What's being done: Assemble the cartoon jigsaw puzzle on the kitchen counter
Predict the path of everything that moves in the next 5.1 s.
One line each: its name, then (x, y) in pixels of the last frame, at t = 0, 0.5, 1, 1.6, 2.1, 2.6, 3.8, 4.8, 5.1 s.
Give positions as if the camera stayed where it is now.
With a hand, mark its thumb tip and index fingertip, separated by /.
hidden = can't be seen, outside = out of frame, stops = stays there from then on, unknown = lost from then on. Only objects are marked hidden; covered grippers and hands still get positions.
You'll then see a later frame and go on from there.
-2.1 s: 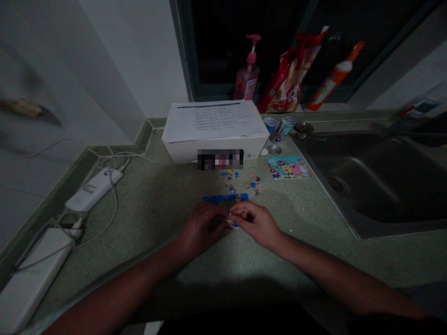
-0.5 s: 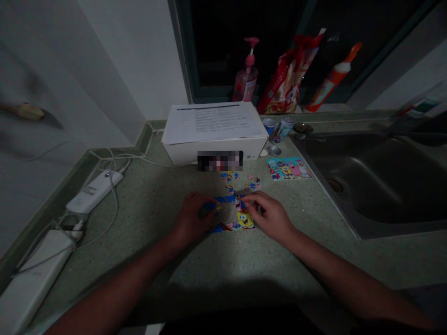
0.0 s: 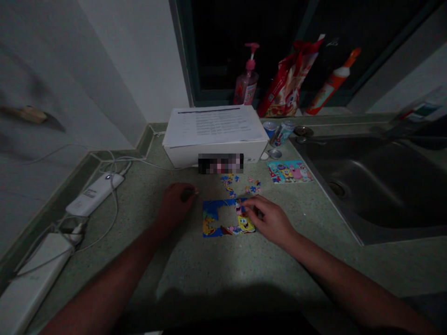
right hand: (247, 209)/(240, 207) (246, 209)/(240, 210) (247, 209)/(240, 210) (246, 210)/(240, 211) (247, 210)/(241, 211) (245, 211)/(239, 211) (234, 194)/(234, 191) (236, 192)/(237, 191) (238, 191)/(236, 190)

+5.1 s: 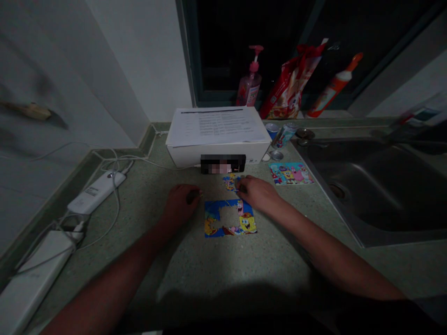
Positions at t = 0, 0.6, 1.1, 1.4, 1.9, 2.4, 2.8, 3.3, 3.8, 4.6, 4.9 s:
blue patterned puzzle piece: (237, 192) (237, 192) (237, 192) (237, 192) (237, 192) (237, 192) (237, 192) (237, 192) (237, 192) (234, 192) (224, 200)
left hand: (196, 196)/(200, 192) (196, 196)/(199, 192) (196, 196)/(200, 191) (195, 196)/(200, 191) (196, 196)/(200, 192) (196, 197)/(201, 192) (196, 196)/(200, 191) (196, 197)/(201, 192) (196, 196)/(201, 191) (200, 198)/(203, 193) (215, 211)/(219, 207)
right hand: (240, 192)/(238, 191) (243, 192)/(239, 191) (244, 193)/(237, 189) (244, 192)/(237, 190) (243, 193)/(240, 192) (245, 192)/(240, 191) (247, 192)/(242, 192) (242, 193)/(238, 191) (243, 193)/(238, 191) (238, 193)/(237, 193) (226, 200)/(226, 199)

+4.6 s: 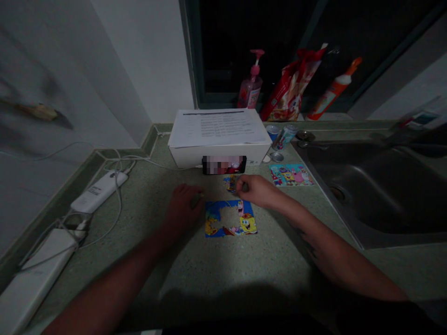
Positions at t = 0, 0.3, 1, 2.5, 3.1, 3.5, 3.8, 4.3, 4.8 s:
blue patterned puzzle piece: (235, 193) (225, 200) (221, 209) (233, 205) stops
left hand: (201, 198)/(204, 193) (216, 212)/(219, 207) (215, 210)/(219, 208) (226, 209)/(230, 210) (227, 209)/(232, 210) (226, 210)/(230, 210) (227, 211)/(230, 209) (225, 210)/(230, 210) (230, 219)/(232, 219)
right hand: (239, 193)/(238, 193) (226, 201)/(227, 199) (221, 209)/(223, 206) (242, 209)/(236, 207) (241, 212)/(234, 211) stops

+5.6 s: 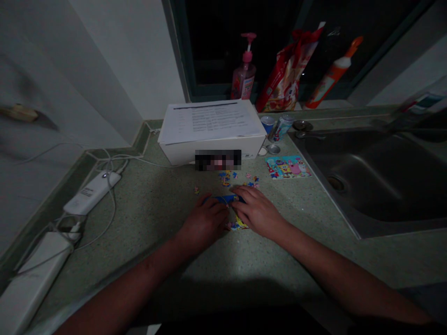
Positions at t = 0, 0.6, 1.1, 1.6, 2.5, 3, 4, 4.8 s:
left hand: (227, 220)/(229, 218) (226, 219)/(228, 217) (225, 218)/(228, 216) (200, 196)/(206, 195) (194, 194)/(196, 190) stops
right hand: (236, 207)/(230, 206) (237, 207)/(230, 207) (235, 207)/(229, 207) (252, 188)/(244, 183) stops

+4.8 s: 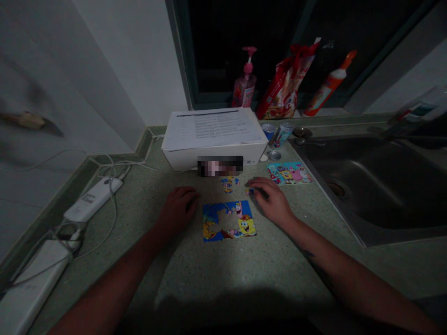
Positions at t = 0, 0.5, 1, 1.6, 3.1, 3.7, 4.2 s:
right hand: (255, 191)/(248, 188) (255, 191)/(248, 189) (255, 191)/(248, 189) (255, 192)/(248, 189) (238, 186)/(235, 184) (241, 188)/(239, 188) (243, 189)/(239, 189)

